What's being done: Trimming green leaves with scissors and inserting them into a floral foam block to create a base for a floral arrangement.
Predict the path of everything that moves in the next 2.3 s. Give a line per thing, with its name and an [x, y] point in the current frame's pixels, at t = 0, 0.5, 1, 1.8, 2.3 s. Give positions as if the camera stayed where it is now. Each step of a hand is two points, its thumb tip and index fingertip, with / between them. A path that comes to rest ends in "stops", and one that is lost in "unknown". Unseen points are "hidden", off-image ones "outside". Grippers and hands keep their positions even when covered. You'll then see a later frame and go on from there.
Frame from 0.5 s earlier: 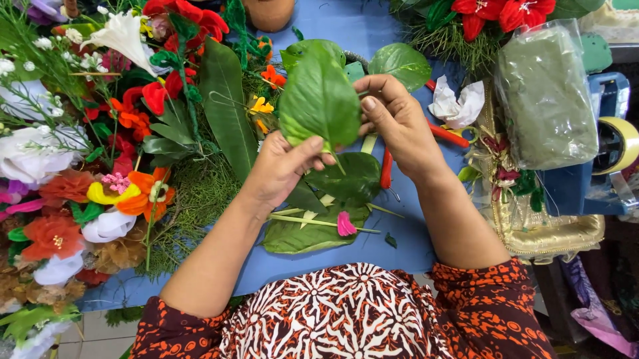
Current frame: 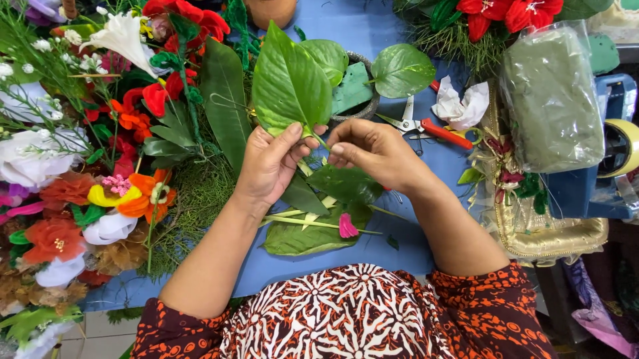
large light-green heart-shaped leaf: [291, 85] [303, 88] outside outside [360, 19]
small glossy green leaf: [326, 58] [326, 58] [326, 58] [332, 80] [363, 170]
left hand: [300, 126]/[308, 117] [301, 129]/[305, 118] [318, 107]/[303, 69] [305, 104]/[312, 80] [346, 167]/[351, 147]
right hand: [332, 149]/[326, 145] [335, 144]/[333, 136] [406, 76]/[419, 60] [401, 69]/[405, 54] [379, 98]/[381, 86]

